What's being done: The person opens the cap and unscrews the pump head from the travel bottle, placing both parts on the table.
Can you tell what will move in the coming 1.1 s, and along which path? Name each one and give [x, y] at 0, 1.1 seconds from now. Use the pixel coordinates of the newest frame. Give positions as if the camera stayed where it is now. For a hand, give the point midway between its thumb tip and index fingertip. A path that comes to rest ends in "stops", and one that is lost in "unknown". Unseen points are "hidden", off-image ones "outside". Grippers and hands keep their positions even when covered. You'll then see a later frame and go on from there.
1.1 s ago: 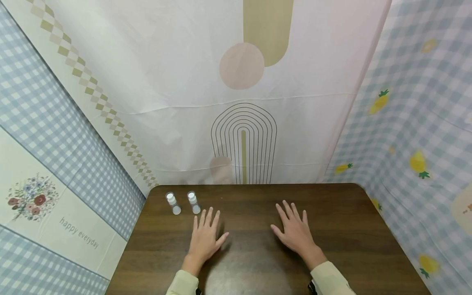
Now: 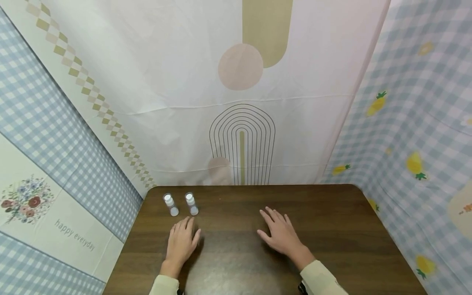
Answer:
left hand: [198, 224] [173, 212]
right hand: [261, 220] [240, 228]

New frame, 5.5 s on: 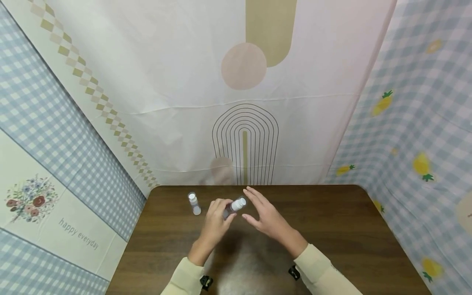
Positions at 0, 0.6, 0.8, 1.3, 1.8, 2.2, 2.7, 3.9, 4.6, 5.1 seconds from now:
clear plastic travel bottle: [229, 211] [237, 211] [238, 211] [241, 211] [243, 212] [244, 212] [245, 213] [235, 214] stops
clear plastic cap: [240, 202] [251, 207] [252, 208] [256, 209] [260, 210] [262, 211] [264, 212] [268, 209] [272, 208] [273, 209]
white pump head: [238, 204] [248, 208] [249, 209] [253, 210] [255, 210] [256, 212] [257, 213] [247, 212] stops
left hand: [236, 208] [245, 210] [246, 210] [247, 211] [248, 211] [248, 212] [249, 213] [240, 214] stops
right hand: [245, 203] [250, 207] [251, 208] [256, 209] [257, 210] [258, 212] [259, 213] [270, 210] stops

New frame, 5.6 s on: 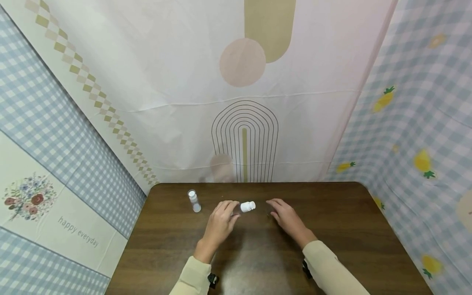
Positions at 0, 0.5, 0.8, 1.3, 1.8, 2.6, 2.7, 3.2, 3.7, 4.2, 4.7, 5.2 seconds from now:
clear plastic travel bottle: [236, 210] [237, 210] [238, 210] [241, 211] [245, 211] [253, 215] [254, 216] [257, 217] [259, 218] stops
white pump head: [248, 206] [249, 206] [250, 207] [253, 208] [256, 209] [265, 214] [265, 215] [269, 216] [270, 217] stops
left hand: [241, 209] [242, 209] [244, 210] [246, 211] [249, 211] [256, 214] [256, 215] [260, 216] stops
right hand: [270, 207] [270, 211] [269, 212] [271, 208] [274, 205] [270, 207] [269, 208] [267, 215] [269, 217] [270, 218] [272, 212] [271, 217]

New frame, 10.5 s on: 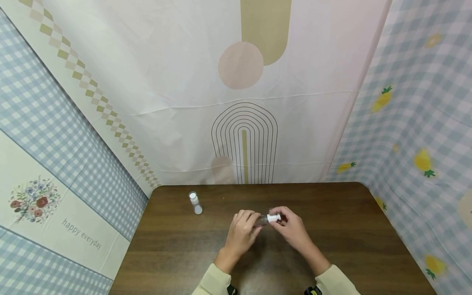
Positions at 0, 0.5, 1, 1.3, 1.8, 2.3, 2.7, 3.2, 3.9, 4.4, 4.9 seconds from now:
clear plastic travel bottle: [262, 220] [262, 220] [261, 219] [261, 220] [257, 219] [256, 219] [255, 220] [254, 219] [253, 218] [252, 214] [250, 208]
white pump head: [274, 218] [274, 217] [274, 217] [277, 214] [285, 210] [290, 209] [291, 209] [291, 211] stops
left hand: [263, 220] [263, 220] [263, 220] [262, 220] [259, 220] [257, 220] [256, 220] [256, 219] [255, 218] [254, 213] [254, 208]
right hand: [271, 218] [272, 216] [272, 217] [276, 214] [287, 210] [291, 208] stops

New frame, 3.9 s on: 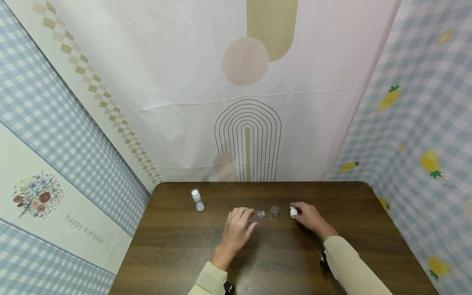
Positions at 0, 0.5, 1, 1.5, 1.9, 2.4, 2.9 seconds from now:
clear plastic travel bottle: [255, 216] [254, 212] [253, 206] stops
left hand: [257, 216] [256, 212] [256, 206] stops
right hand: [294, 210] [294, 210] [296, 210] [297, 210] [298, 209] [300, 207] [302, 204]

